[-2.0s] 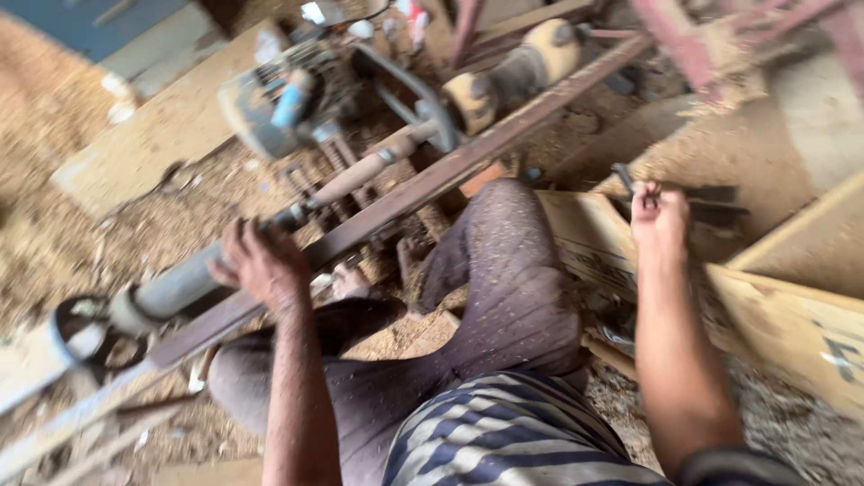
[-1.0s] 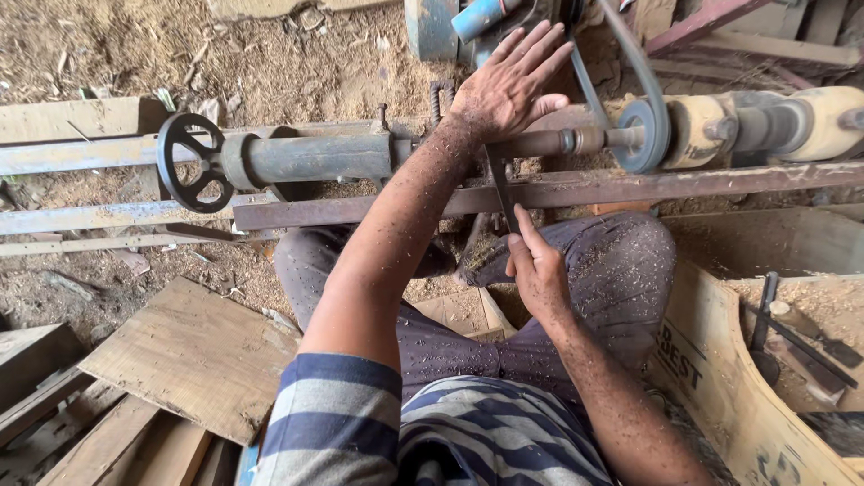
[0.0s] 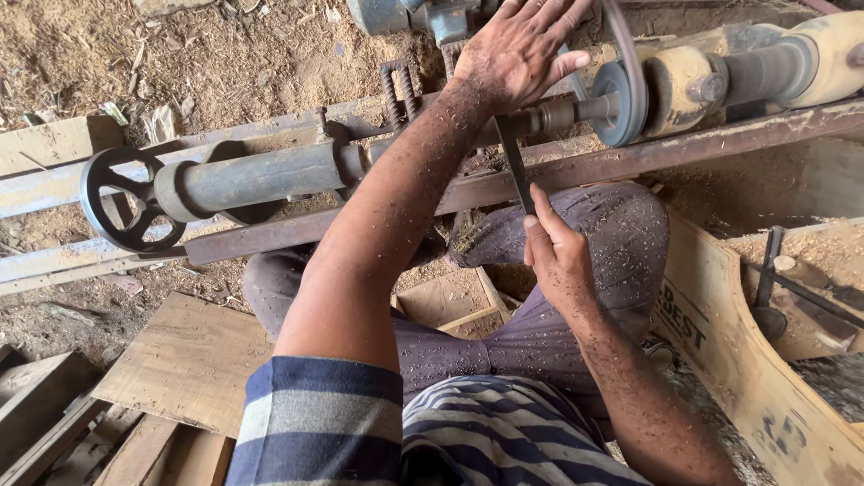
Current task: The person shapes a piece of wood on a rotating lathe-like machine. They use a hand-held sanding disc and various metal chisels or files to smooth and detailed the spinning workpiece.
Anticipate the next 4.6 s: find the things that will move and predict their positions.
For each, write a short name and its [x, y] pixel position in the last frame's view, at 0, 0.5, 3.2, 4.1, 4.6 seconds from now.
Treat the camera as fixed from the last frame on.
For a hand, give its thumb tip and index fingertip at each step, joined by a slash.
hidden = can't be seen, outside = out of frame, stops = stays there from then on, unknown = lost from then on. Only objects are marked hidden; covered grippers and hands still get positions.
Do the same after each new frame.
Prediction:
dark flat metal chisel: [516, 167] [513, 167] [472, 148] [803, 316] outside
left hand: [588, 59]/outside [581, 62]/outside [527, 25]/outside [501, 143]/[478, 91] [496, 104]/[488, 94]
right hand: [528, 223]/[534, 187] [525, 223]/[530, 188] [488, 204]/[491, 166] [789, 313]/[783, 306] [859, 273]/outside

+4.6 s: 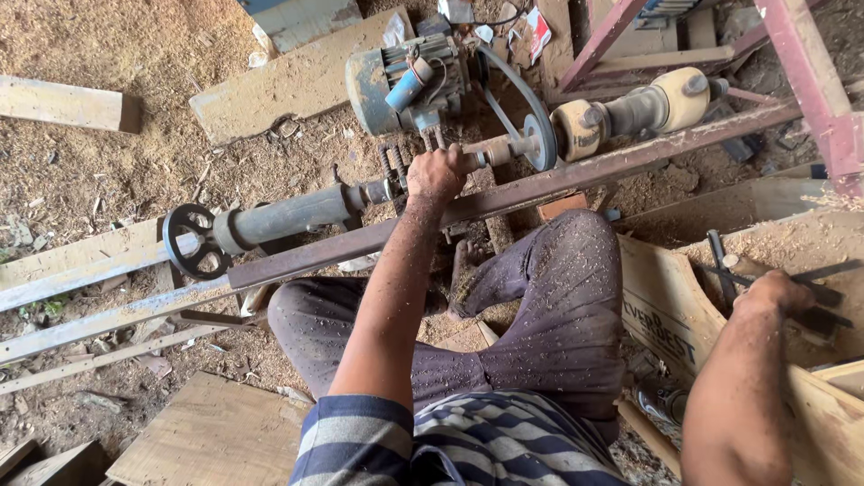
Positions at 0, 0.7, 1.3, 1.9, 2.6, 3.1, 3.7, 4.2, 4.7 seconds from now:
turned wooden workpiece: [454, 163] [454, 163] [443, 156] [448, 149] [433, 155] [452, 154] [462, 155] stops
left hand: [457, 165]/[451, 160] [398, 157]/[398, 168] [344, 159]/[334, 154] [342, 148]/[326, 142] [345, 149]/[329, 140] [354, 147]/[341, 138] [368, 149]/[356, 142] [500, 160]/[480, 124] [500, 155]/[486, 136]
right hand: [782, 278]/[792, 281] [755, 275]/[781, 250] [396, 199]/[385, 166] [404, 182]/[401, 158] [396, 184]/[388, 159] [418, 182]/[416, 155] [549, 126]/[562, 99] [535, 128]/[552, 100] [538, 132]/[553, 110]

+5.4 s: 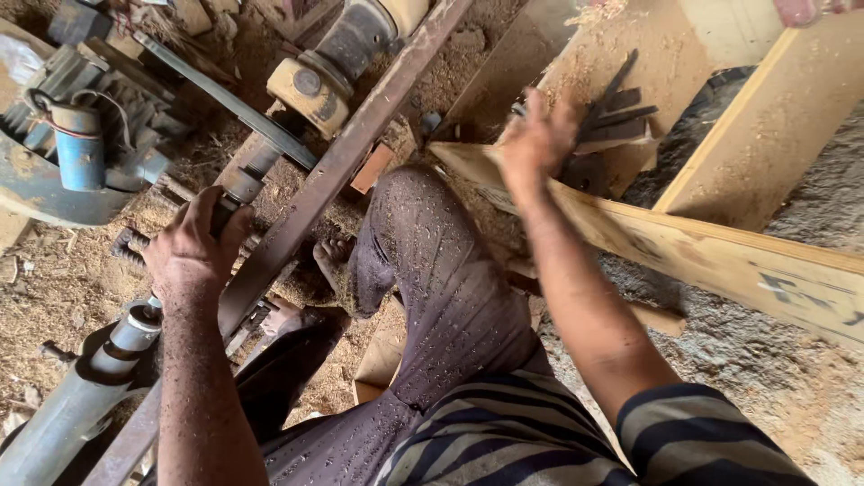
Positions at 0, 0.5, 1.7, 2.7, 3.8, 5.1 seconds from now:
long gray metal file: hidden [577, 113] [449, 146] [322, 216] [297, 207] [282, 196]
turned wooden workpiece: [213, 219] [223, 219] [229, 209] [237, 206] [236, 219] [248, 209]
left hand: [249, 211]/[215, 194] [256, 227]/[222, 216] [266, 205]/[231, 190] [274, 199]/[239, 180] [275, 205]/[227, 194] [256, 206]/[231, 194]
right hand: [515, 111]/[522, 90] [565, 109]/[581, 96] [470, 224]/[461, 207] [385, 252]/[365, 226] [360, 251]/[345, 217] [354, 249]/[333, 206]

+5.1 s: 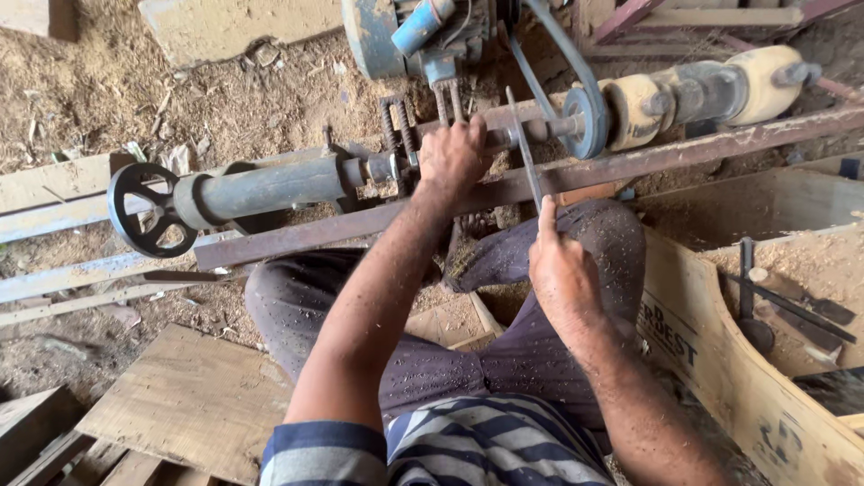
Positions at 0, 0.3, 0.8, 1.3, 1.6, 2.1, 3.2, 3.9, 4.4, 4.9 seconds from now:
long gray metal file: [528, 159] [541, 163] [523, 175] [538, 186] [537, 175] [539, 172] [534, 184] [535, 177] [536, 186] [528, 192]
left hand: [483, 148]/[472, 125] [486, 142]/[473, 134] [472, 146]/[472, 124] [479, 138]/[479, 126] [477, 134]/[475, 129] [482, 129]/[468, 116] [478, 149]/[476, 107] [472, 149]/[463, 148] [476, 169]/[464, 153] [468, 166]/[463, 141]
right hand: [538, 240]/[554, 198] [570, 231]/[576, 194] [537, 256]/[551, 219] [553, 257]/[566, 221] [544, 251]/[556, 217] [557, 246]/[562, 206] [542, 253]/[554, 215] [552, 250]/[558, 208] [560, 249]/[563, 207] [545, 263]/[552, 223]

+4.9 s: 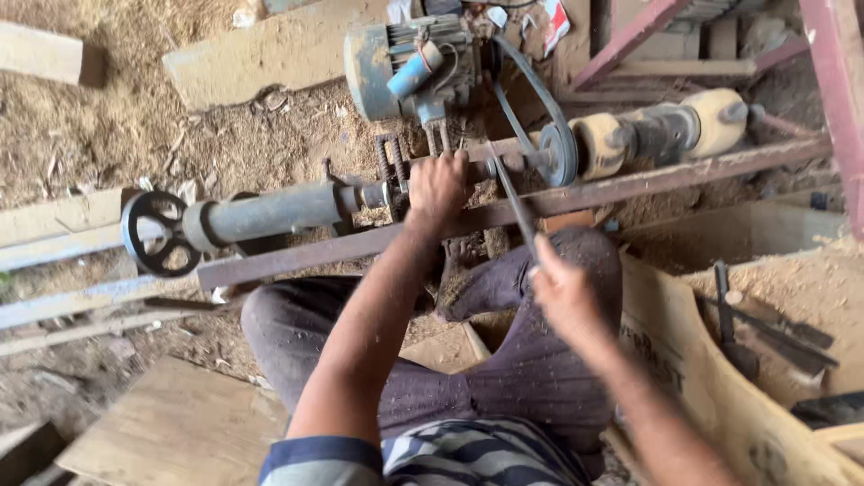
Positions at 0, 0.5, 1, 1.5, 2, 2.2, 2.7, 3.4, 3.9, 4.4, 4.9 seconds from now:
long gray metal file: [516, 205] [516, 208] [517, 196] [513, 192] [513, 186] [513, 177] [518, 187] [511, 174] [550, 242] [515, 174] [498, 175]
turned wooden workpiece: [459, 175] [462, 166] [462, 153] [457, 153] [454, 163] [456, 158] [456, 158] [456, 154] [463, 151] [451, 163] [453, 161]
left hand: [460, 181]/[456, 157] [459, 160]/[459, 147] [472, 155]/[458, 132] [466, 164]/[448, 147] [466, 178]/[450, 169] [458, 166]/[450, 154] [473, 172]/[458, 154] [471, 163]/[454, 158] [492, 171]/[483, 130] [482, 178]/[470, 149] [489, 170]/[473, 148]
right hand: [531, 273]/[538, 235] [519, 273]/[529, 239] [530, 258]/[540, 219] [529, 262]/[539, 226] [529, 249]/[534, 215] [528, 240]/[533, 206] [536, 247]/[542, 209] [530, 251]/[533, 213] [564, 314]/[561, 284] [520, 234]/[527, 199] [507, 232]/[512, 200]

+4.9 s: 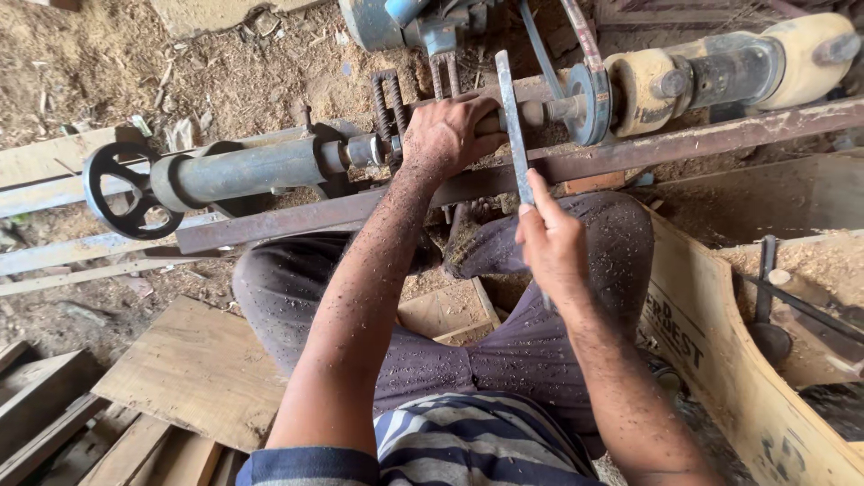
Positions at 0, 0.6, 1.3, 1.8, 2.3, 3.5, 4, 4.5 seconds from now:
long gray metal file: [517, 146] [537, 126] [552, 148] [544, 127] [523, 131] [546, 120] [563, 105] [568, 99]
left hand: [508, 138]/[491, 111] [503, 146]/[486, 109] [481, 124]/[459, 135] [480, 117]/[467, 107] [480, 130]/[470, 118] [487, 138]/[470, 103] [462, 126]/[466, 101] [477, 130]/[465, 109]
right hand: [525, 211]/[532, 175] [535, 203]/[544, 164] [549, 225]/[564, 183] [551, 204]/[561, 163] [543, 196]/[552, 158] [546, 201]/[557, 162] [563, 186]/[576, 144] [554, 177]/[564, 141]

